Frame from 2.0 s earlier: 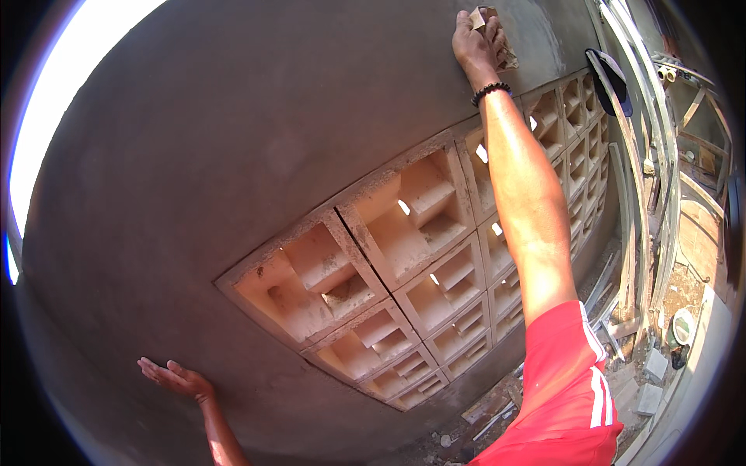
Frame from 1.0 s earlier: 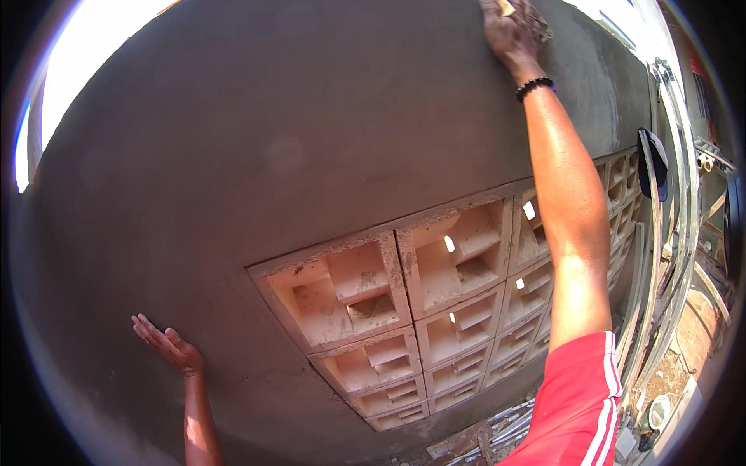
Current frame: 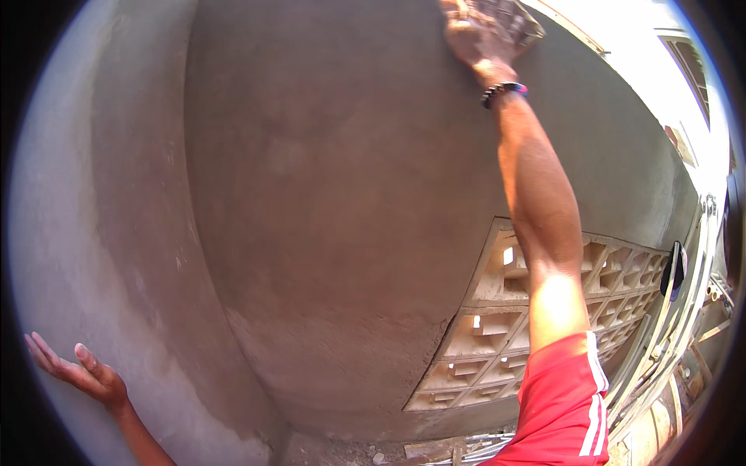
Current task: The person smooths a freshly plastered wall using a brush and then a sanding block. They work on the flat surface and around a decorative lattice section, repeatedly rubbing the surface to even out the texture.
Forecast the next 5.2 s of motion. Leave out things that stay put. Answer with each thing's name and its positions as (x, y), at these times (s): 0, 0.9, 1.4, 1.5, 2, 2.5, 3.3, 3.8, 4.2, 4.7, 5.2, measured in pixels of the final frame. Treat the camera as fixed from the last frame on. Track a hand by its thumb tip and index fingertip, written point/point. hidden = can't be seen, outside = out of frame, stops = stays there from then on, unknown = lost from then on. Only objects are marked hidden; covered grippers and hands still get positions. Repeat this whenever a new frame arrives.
folded brown paper smoothing pad: (504, 20) (354, 109) (306, 168) (364, 49) (327, 102) (247, 53) (254, 181) (265, 148) (272, 114) (302, 155) (289, 160)
right hand: outside (333, 153)/(316, 112) (294, 205)/(270, 172) (332, 77)/(328, 38) (309, 144)/(292, 109) (217, 82)/(209, 53) (229, 212)/(219, 180) (230, 170)/(228, 137) (249, 152)/(239, 115) (282, 195)/(268, 158) (274, 200)/(256, 167)

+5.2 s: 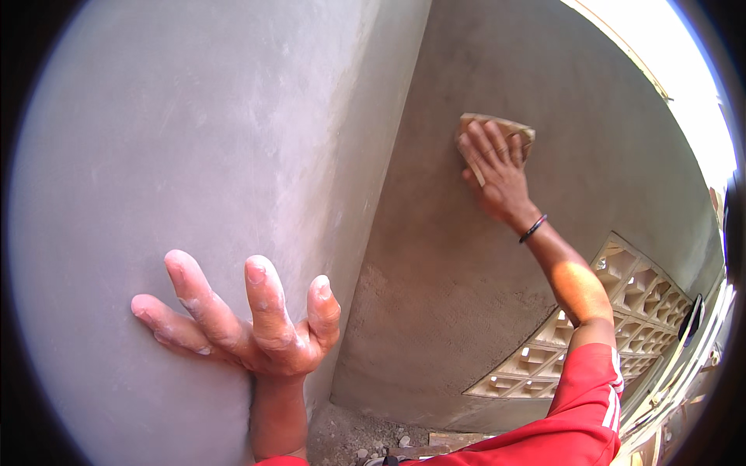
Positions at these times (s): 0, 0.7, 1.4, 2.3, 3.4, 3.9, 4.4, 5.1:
folded brown paper smoothing pad: (497, 143) (627, 94) (552, 200) hidden (615, 205) (596, 224) (597, 222) (490, 238)
left hand: (303, 290)/(245, 253) (281, 278)/(225, 249) (243, 234)/(198, 205) (221, 215)/(179, 185) (237, 224)/(200, 186) (261, 232)/(224, 194) (281, 238)/(255, 196) (295, 240)/(270, 198)
right hand: (466, 171)/(463, 137) (604, 66)/(619, 58) (517, 215)/(526, 184) (610, 167)/(621, 145) (591, 208)/(602, 184) (571, 234)/(586, 208) (570, 228)/(587, 204) (462, 258)/(467, 228)

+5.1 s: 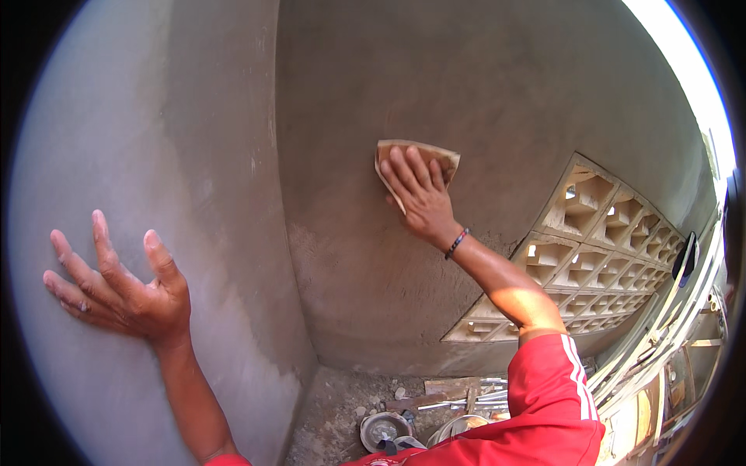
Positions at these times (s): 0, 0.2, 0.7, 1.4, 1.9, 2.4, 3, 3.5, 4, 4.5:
folded brown paper smoothing pad: (416, 171) (486, 157) (423, 170) (452, 25) (524, 43) (382, 67) outside outside (327, 98) outside
left hand: (141, 228)/(99, 204) (147, 228)/(103, 205) (149, 231)/(107, 205) (163, 234)/(121, 205) (161, 236)/(122, 211) (156, 244)/(121, 218) (158, 250)/(118, 221) (164, 246)/(124, 222) (160, 242)/(121, 213) (163, 235)/(125, 208)
right hand: (389, 198)/(384, 164) (460, 181)/(460, 149) (405, 199)/(391, 167) (406, 39)/(418, 4) (481, 44)/(501, 14) (368, 102)/(347, 70) (340, 14)/outside outside (309, 128)/(290, 96) outside

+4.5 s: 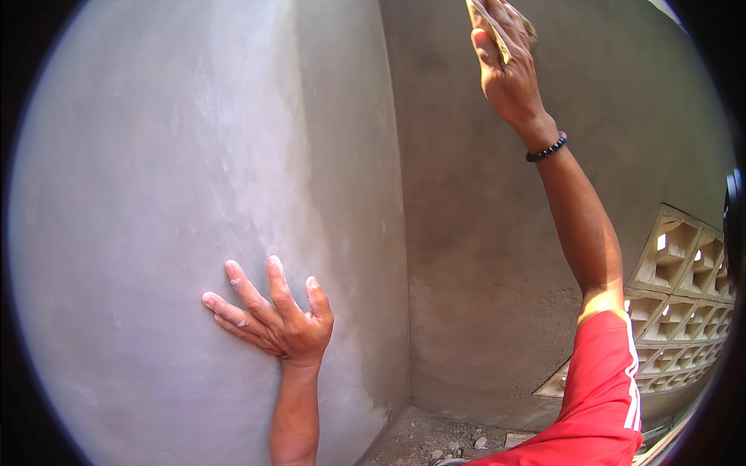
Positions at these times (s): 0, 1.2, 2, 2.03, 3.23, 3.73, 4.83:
folded brown paper smoothing pad: (501, 23) (372, 189) (365, 208) (374, 231) (380, 289) (363, 268) (390, 392)
left hand: (301, 282)/(268, 257) (290, 286)/(254, 265) (277, 289)/(243, 268) (277, 287)/(243, 267) (273, 276)/(229, 255) (266, 277)/(218, 257) (304, 271)/(264, 243)
right hand: (472, 36)/(463, 2) (363, 218)/(360, 186) (357, 246)/(354, 211) (362, 266)/(360, 234) (370, 313)/(368, 285) (354, 300)/(358, 269) (402, 373)/(397, 375)

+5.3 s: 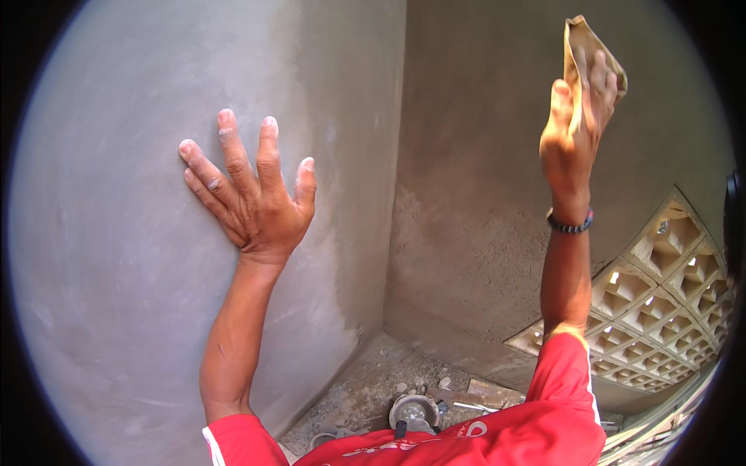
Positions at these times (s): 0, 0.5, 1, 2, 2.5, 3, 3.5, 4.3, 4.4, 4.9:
folded brown paper smoothing pad: (591, 70) (450, 208) (462, 55) outside outside outside (451, 133) (520, 157) (562, 104) (530, 111)
left hand: (299, 162)/(274, 122) (313, 157)/(287, 117) (317, 158)/(294, 120) (321, 157)/(302, 122) (327, 155)/(310, 121) (329, 154)/(313, 124) (321, 157)/(307, 118) (314, 155)/(300, 117) (319, 156)/(304, 117) (324, 155)/(311, 118)
right hand: (558, 95)/(575, 60) (445, 218)/(432, 193) (450, 73)/(433, 39) outside (535, 11)/outside outside (437, 154)/(419, 123) (499, 180)/(490, 148) (521, 130)/(520, 94) (498, 139)/(488, 102)

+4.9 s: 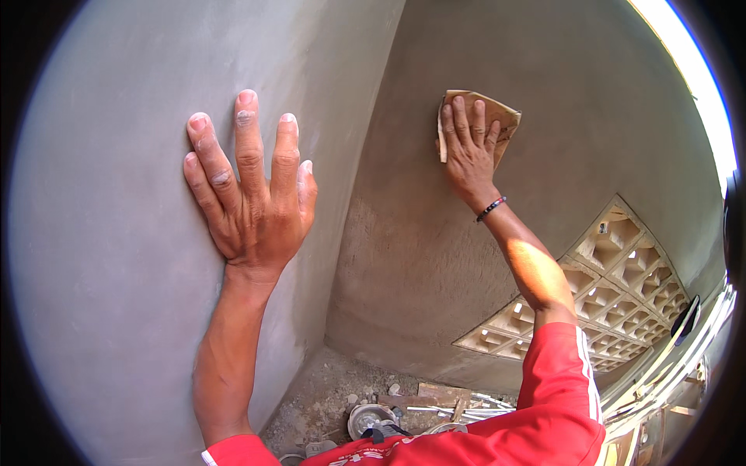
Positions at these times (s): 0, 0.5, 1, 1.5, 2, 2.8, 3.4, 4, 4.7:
folded brown paper smoothing pad: (478, 126) (451, 156) (446, 174) (401, 172) (501, 45) (457, 95) (557, 78) (552, 85) (634, 80)
right hand: (443, 151)/(438, 116) (429, 170)/(421, 139) (431, 189)/(419, 160) (391, 186)/(377, 159) (468, 63)/(480, 34) (439, 121)/(433, 84) (520, 90)/(531, 60) (533, 103)/(534, 71) (600, 69)/(618, 53)

